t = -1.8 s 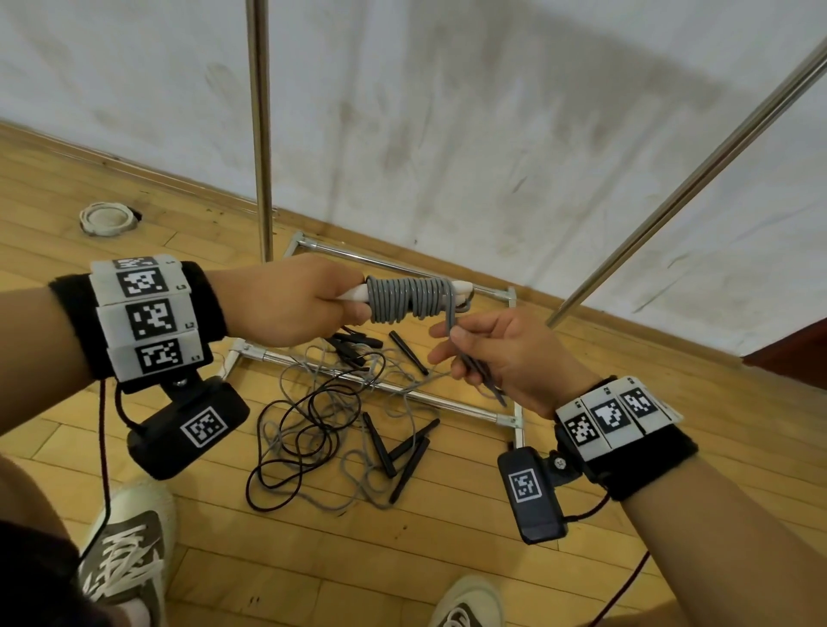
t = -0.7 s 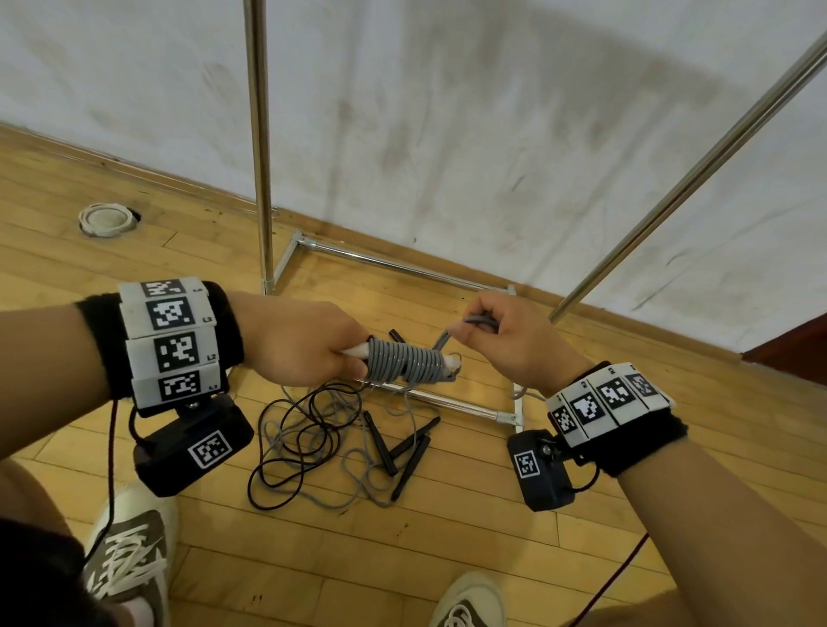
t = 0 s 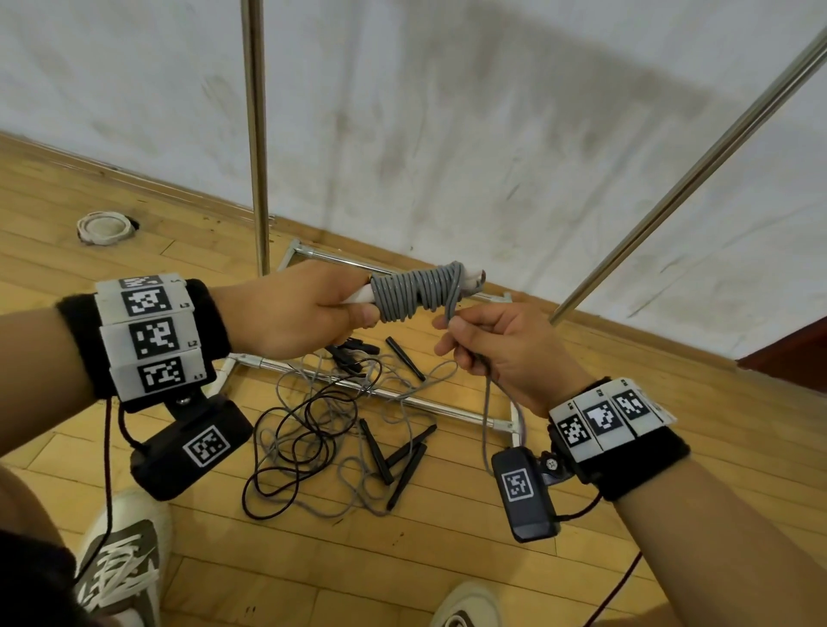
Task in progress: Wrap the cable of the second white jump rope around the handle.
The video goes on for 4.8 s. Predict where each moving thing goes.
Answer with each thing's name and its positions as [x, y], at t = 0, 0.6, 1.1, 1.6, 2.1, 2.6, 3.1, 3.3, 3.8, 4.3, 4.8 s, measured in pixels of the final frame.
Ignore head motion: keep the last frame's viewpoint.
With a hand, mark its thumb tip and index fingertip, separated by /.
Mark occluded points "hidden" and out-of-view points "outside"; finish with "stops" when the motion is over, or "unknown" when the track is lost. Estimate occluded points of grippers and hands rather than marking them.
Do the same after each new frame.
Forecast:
white-handled jump rope with gray cord: [413, 291] [415, 348] [410, 369] [413, 295] [411, 294] [410, 302] [393, 334] [404, 321] [394, 327] [387, 317] [377, 301]
left hand: [377, 308]/[361, 320] [372, 356]/[347, 365] [373, 374]/[350, 378] [381, 308]/[359, 315] [373, 308]/[355, 322] [383, 313]/[358, 339] [402, 313]/[356, 335] [406, 293]/[396, 322] [427, 335]/[401, 351] [414, 325]/[405, 323] [411, 300]/[391, 314]
right hand: [452, 321]/[435, 330] [452, 363]/[450, 375] [449, 319]/[458, 356] [451, 302]/[427, 317] [437, 323]/[407, 332] [438, 322]/[425, 349] [413, 346]/[407, 310] [414, 334]/[411, 311] [394, 370]/[388, 340] [411, 340]/[423, 342] [453, 304]/[436, 296]

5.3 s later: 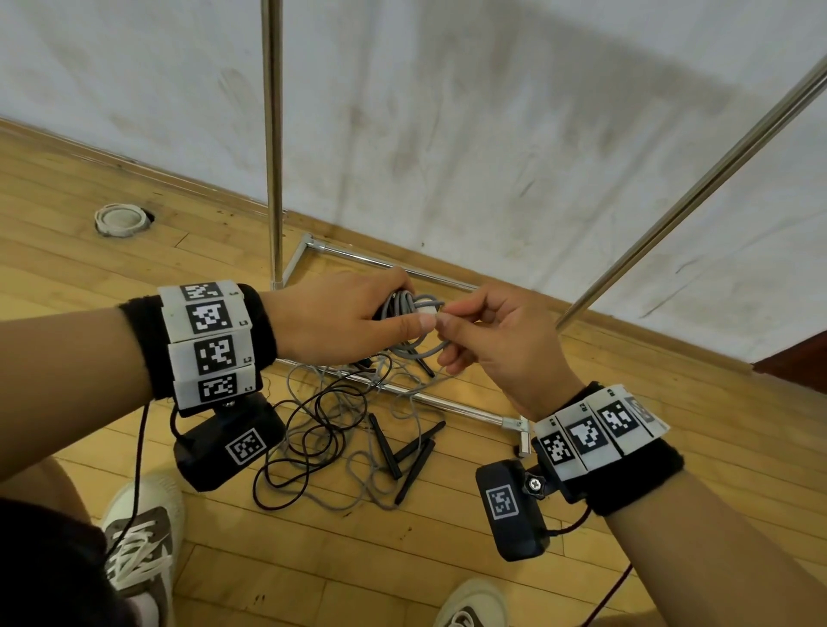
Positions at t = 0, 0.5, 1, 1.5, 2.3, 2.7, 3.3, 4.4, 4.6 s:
white-handled jump rope with gray cord: [402, 308] [402, 329] [395, 325] [398, 328] [394, 333] [392, 320] [397, 338] [398, 300] [394, 292]
left hand: [436, 316]/[415, 304] [425, 351]/[414, 301] [427, 352]/[399, 325] [430, 343]/[405, 320] [428, 347]/[405, 335] [414, 324]/[397, 324] [424, 362]/[403, 335] [425, 317]/[435, 300] [435, 295]/[421, 307]
right hand: [437, 320]/[443, 315] [425, 339]/[428, 324] [424, 342]/[418, 320] [421, 335]/[425, 325] [418, 342]/[422, 334] [421, 348]/[414, 323] [423, 336]/[435, 323] [470, 259]/[465, 260] [468, 253]/[461, 255]

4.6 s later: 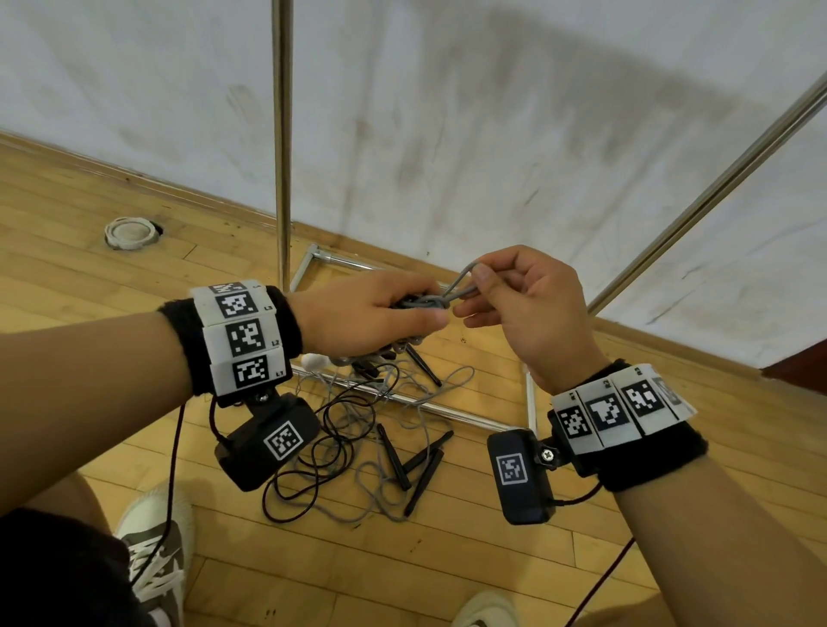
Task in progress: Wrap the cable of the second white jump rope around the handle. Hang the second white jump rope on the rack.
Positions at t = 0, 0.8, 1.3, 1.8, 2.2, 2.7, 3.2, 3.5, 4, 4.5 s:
white-handled jump rope with gray cord: [406, 308] [377, 350] [416, 339] [421, 270] [447, 116] outside outside outside stops
left hand: [447, 312]/[433, 323] [415, 311]/[421, 323] [447, 272]/[448, 274] [441, 109]/[463, 96] outside outside outside [461, 135]/[462, 130] [379, 422]/[378, 422] [384, 440]/[394, 427]
right hand: [478, 270]/[472, 271] [479, 260]/[474, 262] [471, 242]/[472, 236] [482, 142]/[502, 111] outside outside outside [500, 115]/[508, 97] [410, 428]/[412, 425] [386, 451]/[398, 460]

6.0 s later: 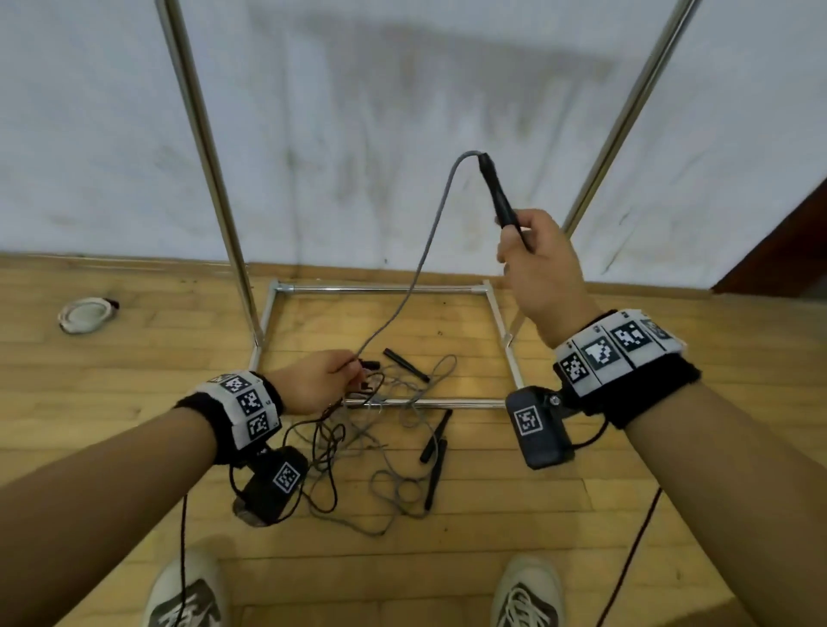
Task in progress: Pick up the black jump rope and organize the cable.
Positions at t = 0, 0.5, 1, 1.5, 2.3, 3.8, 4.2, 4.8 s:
black-handled jump rope with gray cord: [500, 203] [470, 210] [414, 232] [495, 195] [408, 249] [423, 258] [484, 231] [409, 264]
left hand: [357, 362]/[359, 387] [373, 266]/[376, 286] [391, 265]/[386, 293] [335, 288]/[335, 311] [388, 259]/[388, 286] [353, 313]/[361, 315] [317, 298]/[318, 318] [380, 272]/[380, 295]
right hand: [507, 226]/[498, 221] [461, 236]/[465, 227] [408, 256]/[417, 265] [475, 213]/[486, 238] [402, 265]/[412, 269] [418, 272]/[429, 283] [472, 244]/[485, 260] [402, 277]/[393, 265]

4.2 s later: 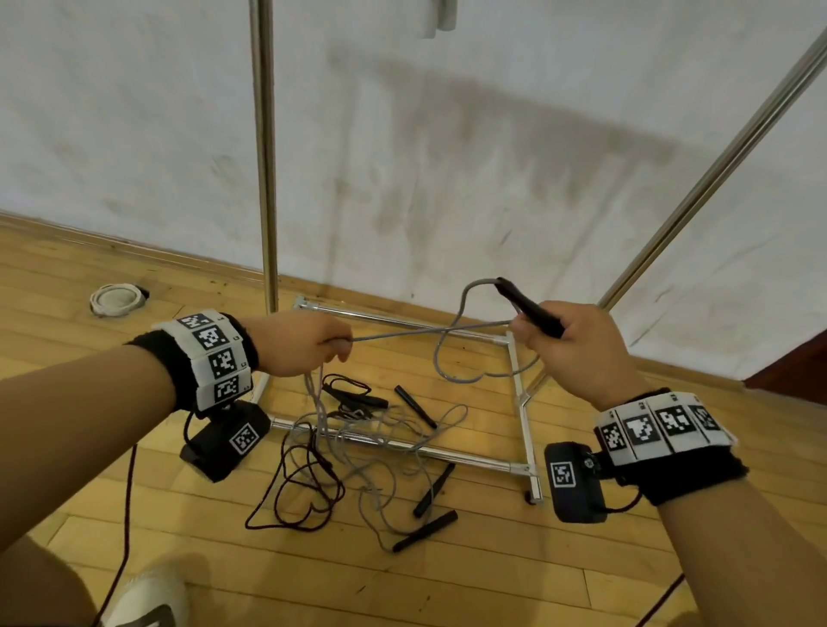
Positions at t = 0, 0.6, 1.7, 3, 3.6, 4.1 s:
black-handled jump rope with gray cord: [530, 308] [449, 332] [488, 317] [443, 331] [520, 302] [480, 321]
left hand: [345, 340]/[343, 361] [416, 331]/[412, 354] [395, 358]/[381, 375] [410, 342]/[401, 360] [335, 343]/[331, 360] [387, 347]/[380, 359]
right hand: [514, 317]/[525, 336] [438, 342]/[431, 328] [468, 333]/[462, 325] [424, 350]/[425, 364] [501, 317]/[505, 333] [464, 339]/[458, 332]

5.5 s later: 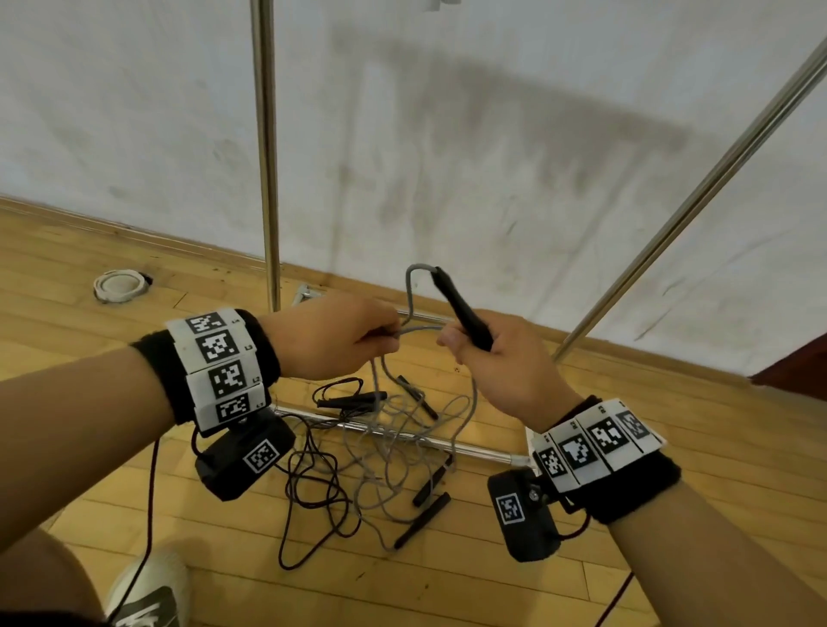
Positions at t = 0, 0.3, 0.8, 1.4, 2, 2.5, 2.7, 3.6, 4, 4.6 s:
black-handled jump rope with gray cord: [463, 308] [496, 300] [522, 298] [465, 303] [542, 284] [514, 294] [512, 296] [541, 262] [560, 273] [492, 279]
left hand: [398, 338]/[384, 350] [357, 325]/[364, 339] [354, 322]/[346, 344] [387, 322]/[387, 340] [332, 322]/[340, 327] [380, 320]/[386, 332] [383, 355]/[382, 369] [360, 336]/[354, 355] [353, 334]/[348, 356] [401, 323]/[394, 337]
right hand: [444, 327]/[448, 345] [479, 315]/[484, 335] [504, 319]/[496, 316] [449, 320]/[448, 337] [517, 300]/[515, 310] [501, 312]/[499, 332] [497, 318]/[491, 324] [510, 278]/[503, 294] [538, 291]/[534, 290] [461, 302]/[451, 314]

